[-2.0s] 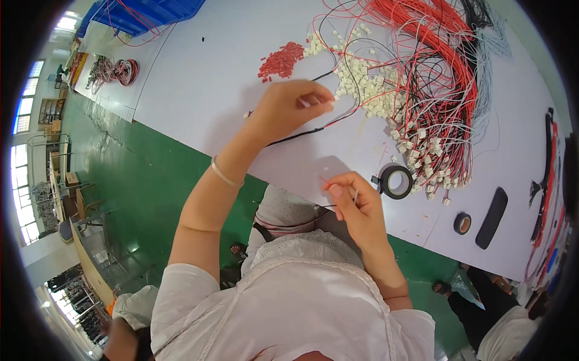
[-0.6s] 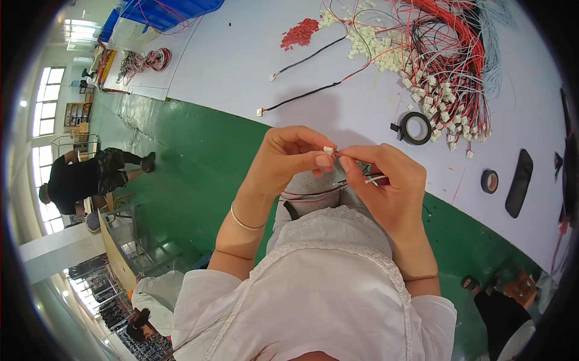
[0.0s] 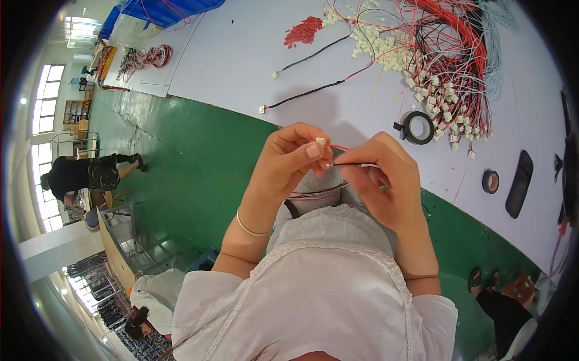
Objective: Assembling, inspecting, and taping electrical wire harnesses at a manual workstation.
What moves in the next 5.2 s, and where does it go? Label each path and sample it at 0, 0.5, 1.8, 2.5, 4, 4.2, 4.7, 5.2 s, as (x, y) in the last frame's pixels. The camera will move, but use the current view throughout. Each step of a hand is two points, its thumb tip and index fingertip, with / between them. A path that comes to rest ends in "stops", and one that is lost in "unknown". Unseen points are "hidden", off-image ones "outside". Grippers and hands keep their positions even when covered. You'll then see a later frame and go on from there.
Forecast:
red, black and white wire harness: (330, 189) (330, 190) (312, 215) (315, 221) (317, 207) (310, 211) (315, 213) (309, 207)
small white connector housing: (320, 142) (312, 148) (305, 185) (305, 192) (282, 233) (276, 236) (273, 237) (237, 234)
left hand: (316, 145)/(321, 139) (306, 152)/(311, 147) (299, 187)/(307, 178) (300, 196)/(306, 185) (284, 238)/(283, 228) (278, 241)/(277, 232) (271, 240)/(274, 236) (231, 236)/(236, 231)
right hand: (351, 167)/(346, 155) (354, 149)/(346, 134) (328, 202)/(327, 197) (329, 205)/(328, 201) (294, 232)/(296, 230) (285, 237)/(289, 235) (286, 238)/(285, 234) (370, 154)/(367, 146)

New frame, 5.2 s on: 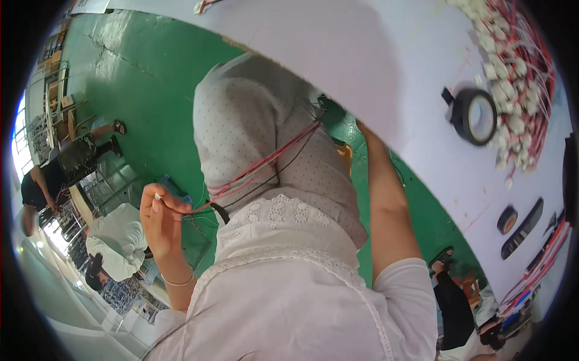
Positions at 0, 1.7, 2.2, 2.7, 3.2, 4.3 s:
red, black and white wire harness: (267, 162) (323, 171) (304, 154) (236, 202) (250, 161) (234, 224)
left hand: (149, 200)/(159, 190) (242, 172)/(237, 167) (258, 179)/(256, 175) (336, 237)/(338, 230) (337, 168)/(333, 158) (286, 222)/(284, 219)
right hand: (367, 101)/(365, 90) (383, 85)/(382, 82) (457, 139)/(457, 133) (413, 208)/(420, 190) (426, 165)/(425, 146) (185, 241)/(188, 213)

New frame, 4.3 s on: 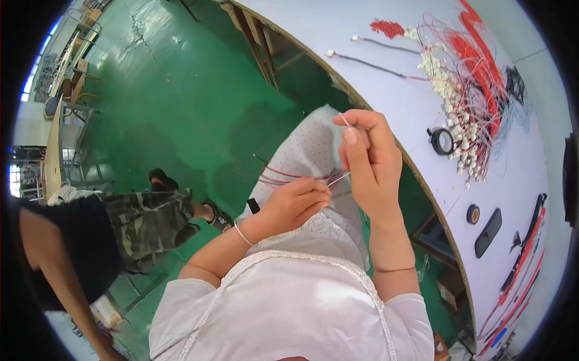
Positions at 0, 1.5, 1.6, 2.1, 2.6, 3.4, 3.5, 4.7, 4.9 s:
red, black and white wire harness: (312, 179) (300, 183) (304, 185) (325, 156) (344, 178) (356, 182) (356, 182) (330, 187) (333, 193)
left hand: (323, 207)/(325, 202) (272, 182)/(280, 170) (276, 181)/(284, 170) (296, 173)/(301, 165) (302, 181)/(306, 175) (284, 181)/(287, 174) (282, 179)/(285, 172) (295, 180)/(300, 171) (299, 193)/(304, 187)
right hand: (351, 130)/(341, 128) (330, 159)/(331, 158) (329, 168)/(330, 164) (397, 182)/(394, 188) (429, 223)/(423, 224) (417, 224)/(413, 223) (419, 227)/(415, 225) (424, 306)/(421, 306) (400, 303)/(397, 303)

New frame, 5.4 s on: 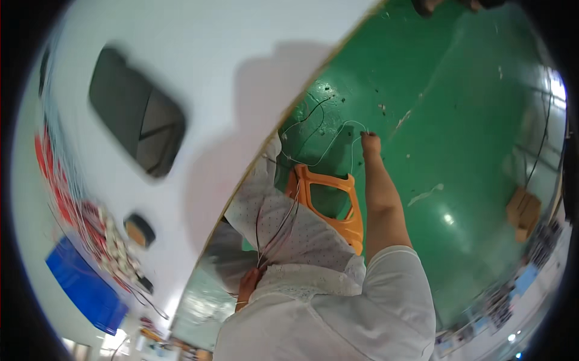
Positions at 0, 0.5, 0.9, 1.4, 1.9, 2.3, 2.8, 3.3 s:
red, black and white wire harness: (280, 217) (278, 195) (277, 189) (279, 185) (264, 248) (250, 324) (229, 317) (242, 307)
left hand: (252, 271)/(259, 274) (189, 216)/(193, 220) (183, 185)/(186, 189) (229, 245)/(232, 245) (270, 285)/(268, 281) (275, 303)/(265, 300) (221, 317)/(222, 303) (207, 329)/(205, 319)
right hand: (360, 130)/(363, 133) (305, 114)/(304, 115) (303, 114)/(304, 112) (363, 133)/(350, 129) (498, 252)/(466, 239) outside (262, 328)/(257, 314) (260, 283)/(249, 278)

